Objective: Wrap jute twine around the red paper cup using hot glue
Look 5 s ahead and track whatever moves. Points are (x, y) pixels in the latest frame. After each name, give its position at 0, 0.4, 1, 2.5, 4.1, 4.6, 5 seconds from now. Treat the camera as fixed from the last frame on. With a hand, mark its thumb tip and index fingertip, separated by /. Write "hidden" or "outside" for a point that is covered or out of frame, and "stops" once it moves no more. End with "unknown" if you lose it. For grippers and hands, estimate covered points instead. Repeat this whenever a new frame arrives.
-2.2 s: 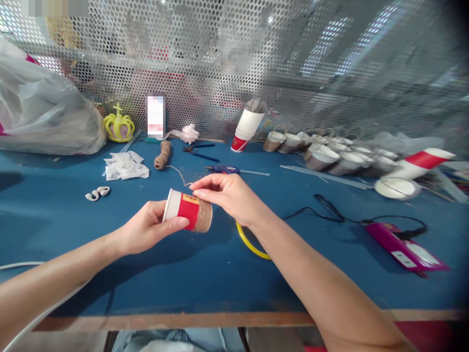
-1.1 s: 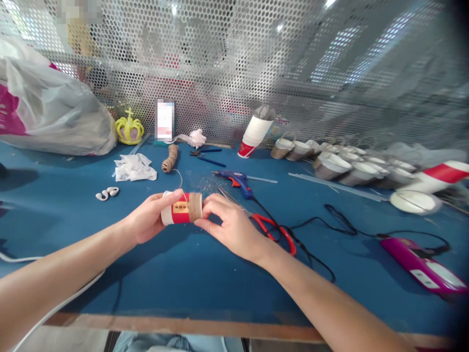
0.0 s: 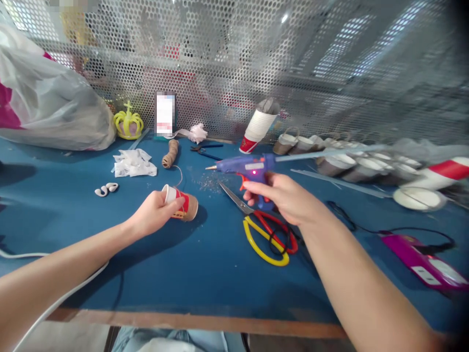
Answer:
blue hot glue gun: (249, 171) (229, 210) (223, 219) (225, 214) (226, 212) (224, 219) (228, 213)
left hand: (184, 200)/(183, 209) (184, 196)/(185, 201) (183, 194)/(186, 200) (185, 196)/(187, 204) (184, 197)/(184, 207) (184, 196)/(187, 203) (184, 194)/(186, 202)
right hand: (242, 186)/(244, 186) (222, 222)/(226, 229) (218, 228)/(221, 228) (220, 223)/(227, 229) (220, 222)/(228, 231) (222, 233)/(224, 232) (222, 224)/(227, 227)

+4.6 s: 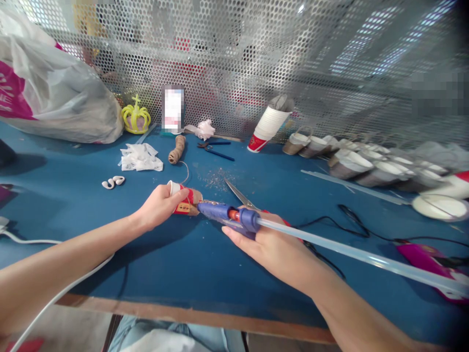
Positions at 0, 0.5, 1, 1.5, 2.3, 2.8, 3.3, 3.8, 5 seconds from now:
red paper cup partly wrapped in twine: (185, 200) (185, 200) (189, 197) (193, 204) (190, 208) (195, 211) (195, 210) (195, 209) (193, 206)
blue hot glue gun: (232, 216) (236, 210) (252, 167) (257, 174) stops
left hand: (191, 192)/(193, 199) (191, 190)/(191, 197) (190, 196)/(186, 210) (194, 208)/(181, 222) (198, 193)/(192, 205) (200, 199)/(201, 209) (199, 201)/(203, 210) (198, 201)/(204, 210) (196, 186)/(201, 202)
right hand: (228, 231)/(230, 230) (230, 222)/(234, 225) (248, 159)/(256, 175) (192, 176)/(193, 191) (201, 168)/(204, 173) (198, 171)/(203, 177) (197, 176)/(200, 183) (193, 182)/(196, 191) (202, 219)/(202, 192)

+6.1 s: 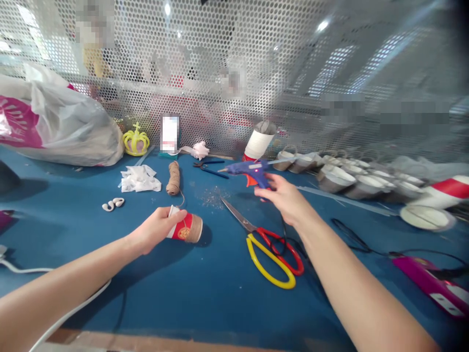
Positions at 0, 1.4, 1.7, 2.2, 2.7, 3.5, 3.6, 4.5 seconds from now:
blue hot glue gun: (250, 172) (227, 240) (227, 244) (227, 243) (228, 244) (230, 230) (230, 229) (231, 237)
right hand: (254, 190)/(253, 183) (225, 250)/(231, 254) (224, 251)/(229, 257) (225, 251)/(231, 257) (225, 250)/(231, 257) (226, 241)/(232, 247) (226, 239)/(230, 243) (228, 246)/(230, 250)

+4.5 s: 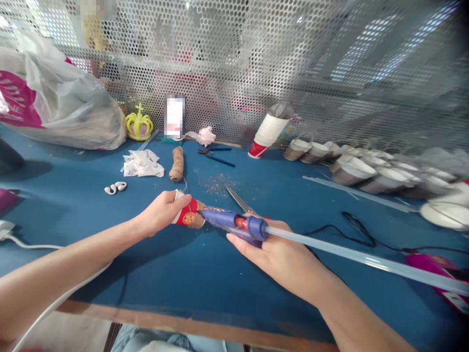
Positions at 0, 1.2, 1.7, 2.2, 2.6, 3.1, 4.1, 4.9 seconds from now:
blue hot glue gun: (237, 224) (240, 219) (238, 211) (257, 180) (251, 175) (253, 179) stops
roll of jute twine: (177, 164) (177, 164) (177, 164) (177, 164) (177, 164) (177, 164) (169, 176) (168, 173)
left hand: (192, 196)/(191, 208) (192, 198)/(187, 212) (193, 200)/(182, 215) (195, 202)/(191, 216) (194, 203)/(188, 217) (197, 210)/(186, 224) (198, 199)/(189, 213) (198, 200)/(194, 213)
right hand: (232, 233)/(234, 237) (234, 232)/(236, 237) (231, 222)/(233, 229) (245, 188)/(250, 194) (246, 170)/(256, 186) (183, 185)/(184, 188) (202, 178)/(204, 178) (200, 183)/(201, 185)

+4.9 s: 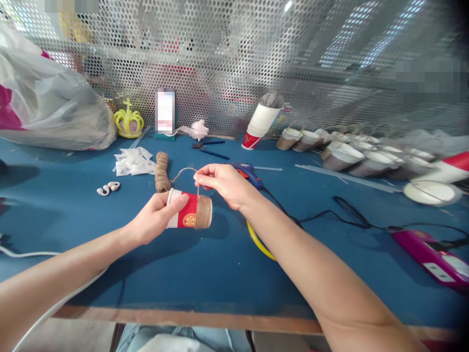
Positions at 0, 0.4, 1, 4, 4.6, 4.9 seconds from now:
red paper cup partly wrapped in twine: (190, 210) (188, 206) (179, 197) (182, 207) stops
blue hot glue gun: (248, 173) (248, 173) (248, 173) (233, 211) (233, 209) (233, 206)
left hand: (193, 196)/(190, 209) (187, 187)/(189, 200) (171, 179)/(181, 184) (185, 191)/(181, 199) unknown
right hand: (194, 178)/(195, 180) (191, 183)/(192, 185) (191, 205)/(194, 195) (228, 225)/(230, 230) (228, 223)/(228, 225) (228, 219)/(226, 222)

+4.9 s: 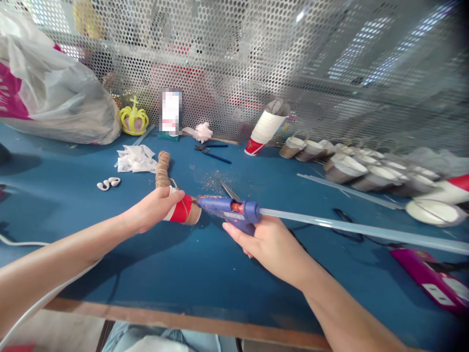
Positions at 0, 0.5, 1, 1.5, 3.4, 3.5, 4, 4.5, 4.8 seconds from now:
blue hot glue gun: (233, 210) (231, 220) (228, 229) (227, 230) (236, 209) (235, 207) (234, 203) (237, 205) (258, 178)
left hand: (186, 194)/(178, 202) (187, 193)/(180, 201) (184, 191)/(177, 200) (183, 190)/(176, 201) (186, 197)/(181, 211) (187, 198)/(178, 213) (188, 200)/(175, 213) (189, 200)/(177, 213) (188, 192)/(182, 206)
right hand: (227, 223)/(225, 226) (228, 232)/(227, 233) (226, 237)/(227, 237) (227, 238)/(227, 239) (227, 223)/(238, 236) (226, 221)/(236, 233) (226, 220)/(235, 231) (229, 221)/(237, 233) (247, 189)/(251, 193)

